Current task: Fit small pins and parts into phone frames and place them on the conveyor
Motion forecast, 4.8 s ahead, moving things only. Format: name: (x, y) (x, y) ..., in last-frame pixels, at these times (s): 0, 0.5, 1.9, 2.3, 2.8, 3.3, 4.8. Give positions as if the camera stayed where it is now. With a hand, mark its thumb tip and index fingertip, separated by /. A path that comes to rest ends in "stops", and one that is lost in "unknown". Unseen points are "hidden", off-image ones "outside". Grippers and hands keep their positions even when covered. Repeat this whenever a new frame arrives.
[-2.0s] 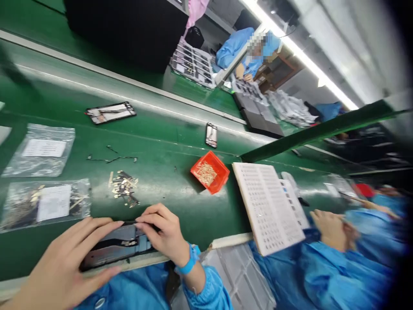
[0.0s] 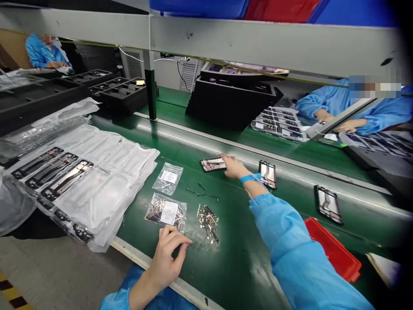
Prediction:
black phone frame: (214, 164) (227, 167) (199, 274) stops
small black and gold flex part: hidden hidden hidden (221, 219) (222, 217) (221, 223) (230, 248)
left hand: (184, 244)/(192, 245) (186, 244)/(193, 247) (225, 219)/(224, 218) (222, 223)/(214, 223) (220, 211)/(214, 219) (224, 217)/(212, 225) (232, 256)/(231, 242)
right hand: (220, 167)/(222, 159) (225, 163)/(230, 161) (219, 226)/(221, 229) (226, 222)/(226, 227) (230, 220)/(226, 226) (226, 227)/(221, 225) (231, 253)/(226, 253)

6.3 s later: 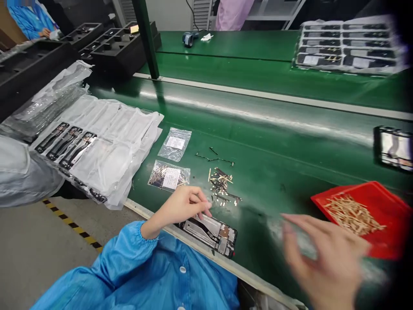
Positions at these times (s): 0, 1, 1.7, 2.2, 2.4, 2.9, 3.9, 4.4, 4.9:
black phone frame: (208, 231) (211, 234) (212, 234) (212, 235) (215, 235) (207, 238) (209, 235) (208, 235) (214, 240)
left hand: (216, 205)/(205, 208) (208, 248)/(212, 211) (209, 247)/(213, 211) (208, 244)/(212, 216) (208, 247)/(208, 226) (202, 245)/(208, 222) (204, 246)/(209, 214) (200, 244)/(204, 228) (206, 251)/(208, 226)

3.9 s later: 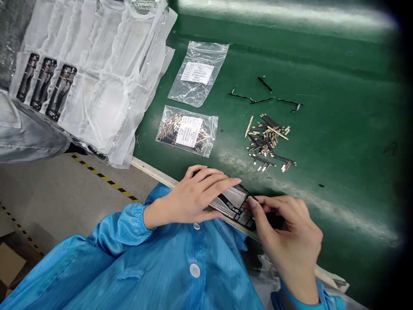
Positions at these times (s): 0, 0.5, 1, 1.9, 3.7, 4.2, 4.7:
black phone frame: (236, 205) (235, 205) (246, 214) (238, 213) hidden hidden hidden
black phone frame: (61, 91) (61, 91) (61, 91) (61, 91) (61, 91) (45, 90) hidden
left hand: (228, 215)/(240, 181) (223, 214)/(231, 197) (234, 226)/(242, 199) (240, 205)/(239, 184) (86, 116)/(88, 108) (45, 90)/(43, 94) unknown
right hand: (252, 201)/(254, 204) (252, 204)/(263, 193) (263, 207)/(262, 201) (266, 211)/(259, 206) unknown

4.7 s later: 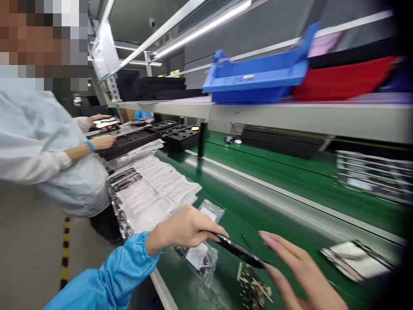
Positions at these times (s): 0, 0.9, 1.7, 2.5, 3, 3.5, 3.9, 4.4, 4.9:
black phone frame: (237, 250) (289, 244) (293, 248) (286, 249) (286, 244) (289, 238) (287, 239) (288, 246) (288, 247)
left hand: (219, 237)/(230, 241) (299, 215)/(294, 210) (300, 214)/(288, 208) (303, 222)/(296, 216) (293, 212)/(286, 206) (281, 210)/(279, 207) (283, 215)/(284, 212) (302, 219)/(299, 219) (292, 211)/(285, 207)
right hand: (276, 267)/(265, 243) (340, 289)/(315, 263) (348, 291)/(322, 270) (328, 291)/(311, 277) (328, 278)/(319, 262) (337, 272)/(328, 262) (334, 275)/(326, 266) (346, 291)/(316, 260) (326, 271)/(320, 260)

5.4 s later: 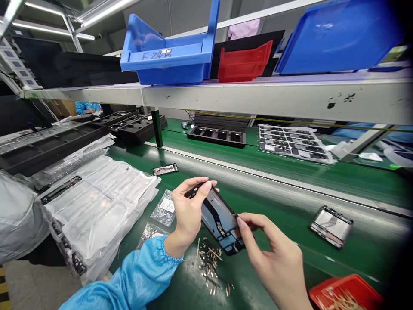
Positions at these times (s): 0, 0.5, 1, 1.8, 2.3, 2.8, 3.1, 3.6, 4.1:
black phone frame: (218, 220) (222, 221) (220, 220) (223, 218) (218, 214) (222, 222) (222, 217) (222, 223) (226, 224)
left hand: (211, 183)/(207, 181) (215, 187)/(211, 187) (211, 184)/(207, 185) (218, 199)/(213, 197) (212, 196)/(207, 194) (224, 214)/(219, 211) (216, 204)/(212, 204) (228, 223)/(222, 223) (228, 220)/(232, 224)
right hand: (242, 223)/(239, 223) (237, 221)/(242, 223) (239, 224)/(245, 216) (244, 222)/(246, 220) (250, 225)/(250, 224) (249, 223)/(249, 229) (245, 230)/(243, 235) (249, 223)/(249, 227) (251, 227)/(249, 232)

